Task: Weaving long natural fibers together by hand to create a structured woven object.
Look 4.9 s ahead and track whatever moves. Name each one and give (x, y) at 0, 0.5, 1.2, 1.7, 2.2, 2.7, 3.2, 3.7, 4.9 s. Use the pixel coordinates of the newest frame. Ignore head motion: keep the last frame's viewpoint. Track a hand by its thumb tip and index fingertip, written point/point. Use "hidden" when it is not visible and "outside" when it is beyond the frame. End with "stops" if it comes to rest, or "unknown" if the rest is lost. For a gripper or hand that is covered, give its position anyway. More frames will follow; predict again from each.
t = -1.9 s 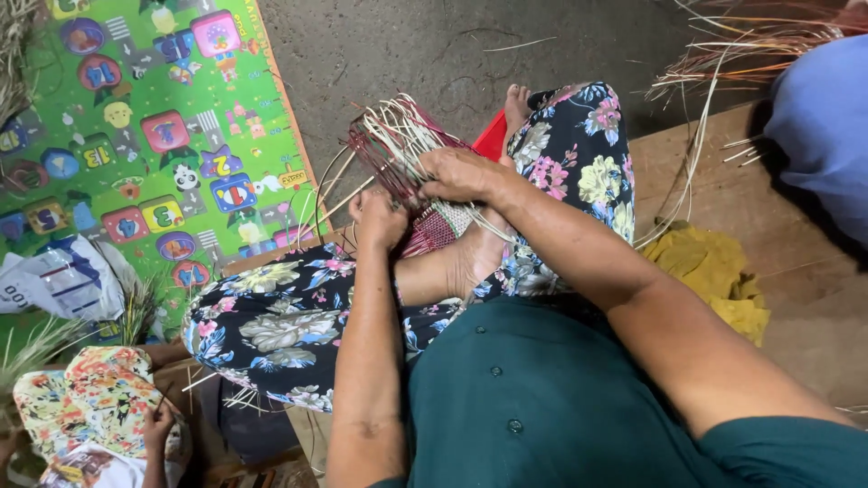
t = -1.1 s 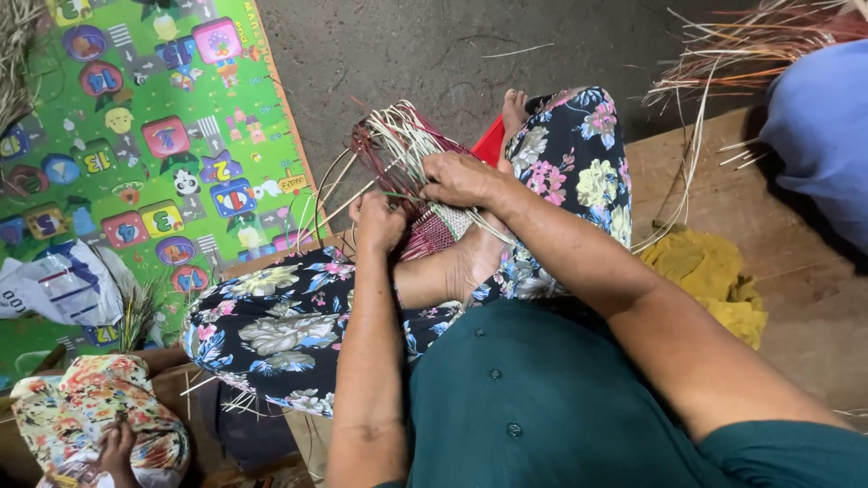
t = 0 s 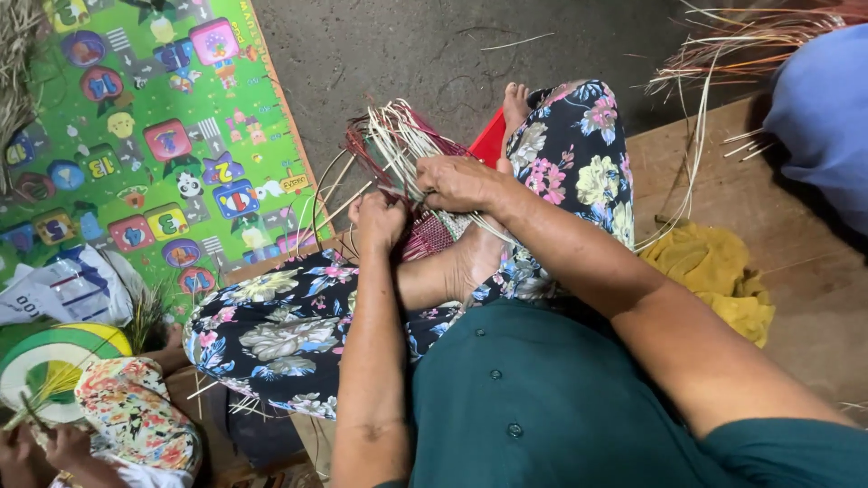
right hand: (429, 204)/(423, 199) (418, 188)/(428, 185) (427, 189)/(431, 185) (435, 206)/(433, 191) (439, 194)/(429, 189) (420, 183)/(428, 183) (427, 193)/(428, 186) (423, 183)/(426, 179) (425, 182)/(430, 180)

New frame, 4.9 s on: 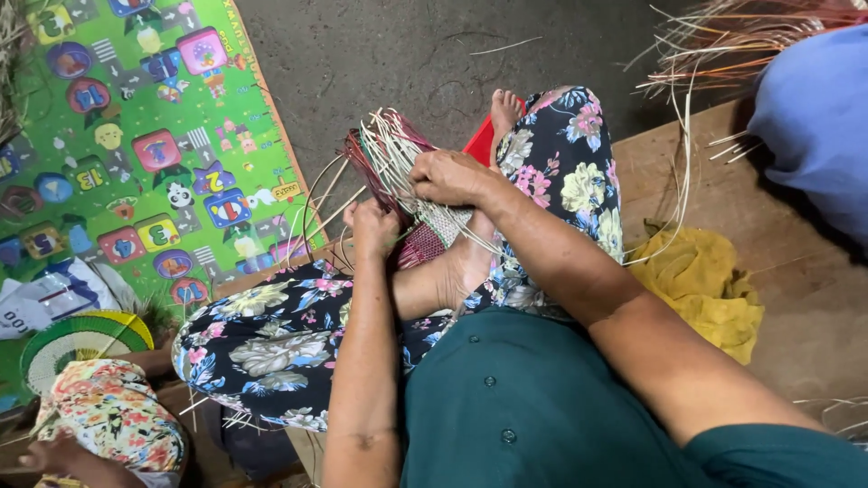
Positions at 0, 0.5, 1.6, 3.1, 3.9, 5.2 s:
left hand: (402, 200)/(400, 209) (403, 210)/(400, 210) (234, 87)/(230, 110) (440, 275)/(455, 259) (409, 206)/(397, 219) (404, 201)/(403, 204)
right hand: (416, 192)/(421, 189) (400, 241)/(417, 206) (701, 367)/(689, 365) (424, 176)/(437, 172) (415, 213)/(433, 215) (414, 205)/(426, 205)

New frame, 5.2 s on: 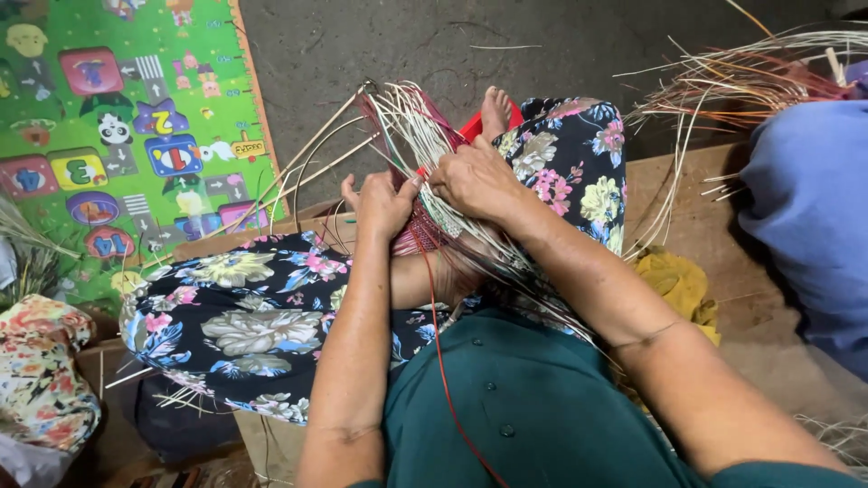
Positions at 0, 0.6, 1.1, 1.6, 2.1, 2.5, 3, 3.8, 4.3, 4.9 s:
maroon and cream fiber weaving: (427, 201) (432, 205) (427, 208) (430, 209) (433, 208) (440, 208) (430, 196) (444, 191) (427, 205) (432, 213)
left hand: (413, 183)/(410, 185) (424, 194)/(410, 193) (423, 195)/(403, 202) (414, 189)/(410, 185) (417, 194)/(413, 183) (423, 180)/(410, 194) (405, 163)/(398, 186) (422, 186)/(419, 184) (415, 191)/(414, 184) (417, 191)/(414, 187)
right hand: (434, 189)/(444, 191) (445, 176)/(440, 166) (438, 197)/(448, 189) (444, 198)/(445, 203) (416, 166)/(418, 176) (340, 107)/(344, 123) (438, 186)/(454, 176) (451, 250)/(461, 252) (437, 201)/(461, 201) (446, 200)/(444, 202)

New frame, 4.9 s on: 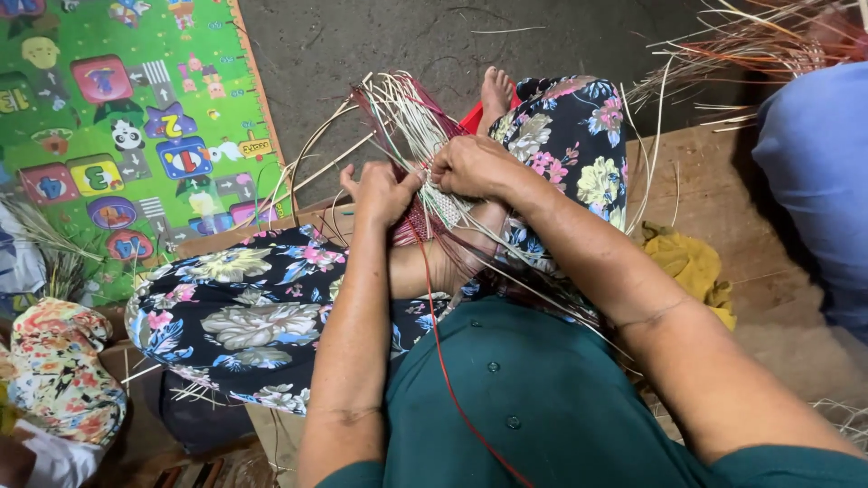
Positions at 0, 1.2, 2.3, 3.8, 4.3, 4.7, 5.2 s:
right hand: (439, 184)/(438, 185) (443, 168)/(447, 170) (455, 199)/(456, 199) (439, 184)/(454, 190) (443, 188)/(457, 190) (441, 176)/(446, 177) (420, 155)/(425, 158)

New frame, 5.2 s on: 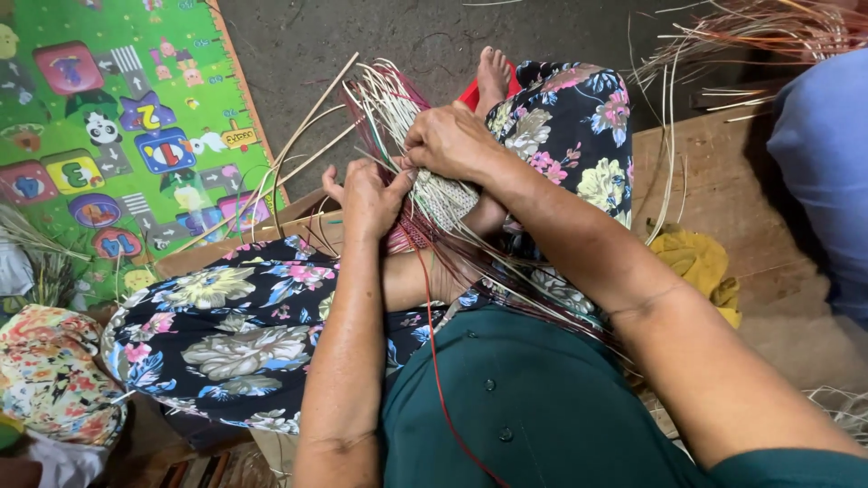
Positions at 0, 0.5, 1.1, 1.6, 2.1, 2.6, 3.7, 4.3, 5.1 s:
right hand: (409, 157)/(415, 159) (418, 158)/(418, 154) (404, 154)/(418, 160) (410, 145)/(421, 151) (414, 153)/(423, 160) (417, 155)/(425, 161) (425, 166)/(423, 169) (429, 171)/(431, 172) (415, 175)/(432, 179)

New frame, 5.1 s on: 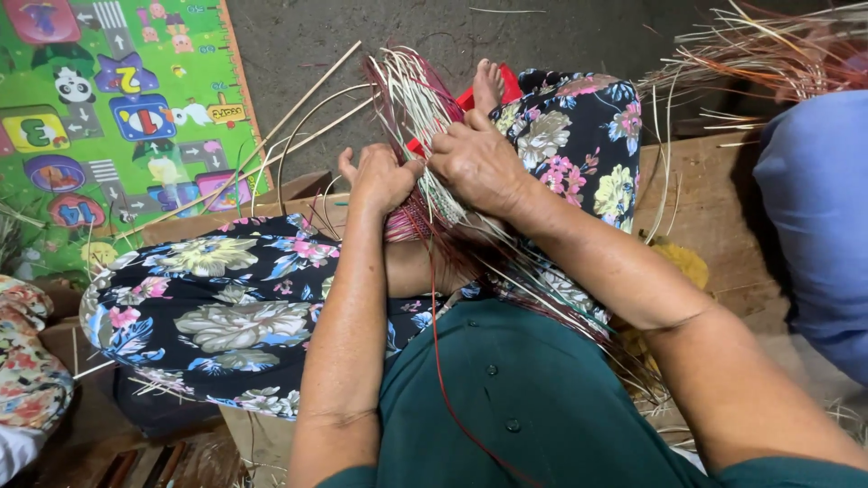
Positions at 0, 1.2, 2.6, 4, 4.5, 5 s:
right hand: (430, 164)/(446, 169) (444, 212)/(462, 212) (429, 177)/(441, 174) (422, 172)/(427, 165) (367, 77)/(370, 81) (420, 153)/(443, 146)

